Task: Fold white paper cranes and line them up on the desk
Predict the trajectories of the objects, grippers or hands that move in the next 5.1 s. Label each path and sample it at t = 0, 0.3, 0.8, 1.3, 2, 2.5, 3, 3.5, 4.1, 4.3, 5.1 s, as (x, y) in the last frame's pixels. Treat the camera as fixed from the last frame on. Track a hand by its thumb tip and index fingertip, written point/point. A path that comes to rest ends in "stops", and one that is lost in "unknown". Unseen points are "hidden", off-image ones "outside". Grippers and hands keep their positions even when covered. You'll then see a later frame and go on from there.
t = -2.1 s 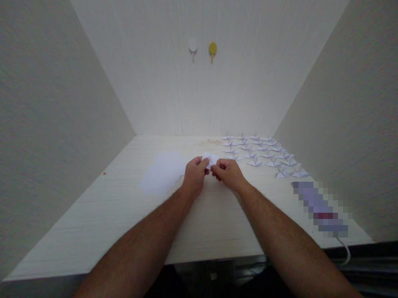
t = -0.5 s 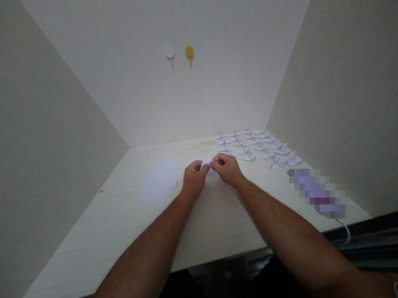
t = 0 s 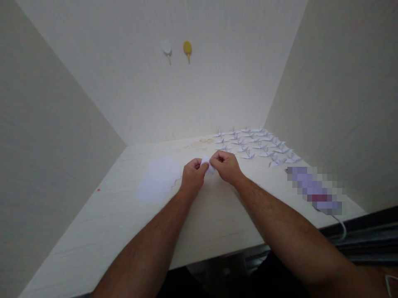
left hand: (209, 163)/(208, 166) (208, 165)/(207, 169) (203, 160)/(201, 164) (207, 163)/(203, 165) (208, 163)/(203, 161) (210, 166)/(205, 163) (212, 169)/(208, 161) (212, 168)/(209, 160) (208, 170)/(211, 155) (209, 166)/(211, 160) (210, 164)/(207, 162)
right hand: (212, 161)/(214, 165) (211, 162)/(213, 165) (205, 166)/(210, 173) (205, 170)/(208, 175) (208, 171)/(212, 175) (211, 164)/(213, 168) (210, 162)/(214, 164) (211, 160)/(217, 163) (215, 155)/(221, 159) (214, 157)/(219, 160) (211, 160)/(212, 161)

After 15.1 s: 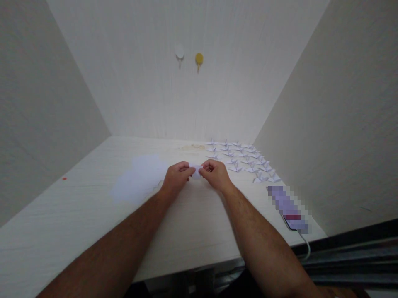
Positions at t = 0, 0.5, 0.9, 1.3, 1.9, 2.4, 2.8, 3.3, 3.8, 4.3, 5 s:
right hand: (199, 170)/(201, 170) (199, 169)/(196, 167) (199, 169)/(196, 166) (199, 171)/(197, 170) (199, 166)/(199, 162) (198, 168)/(199, 167) (198, 168)/(199, 168) stops

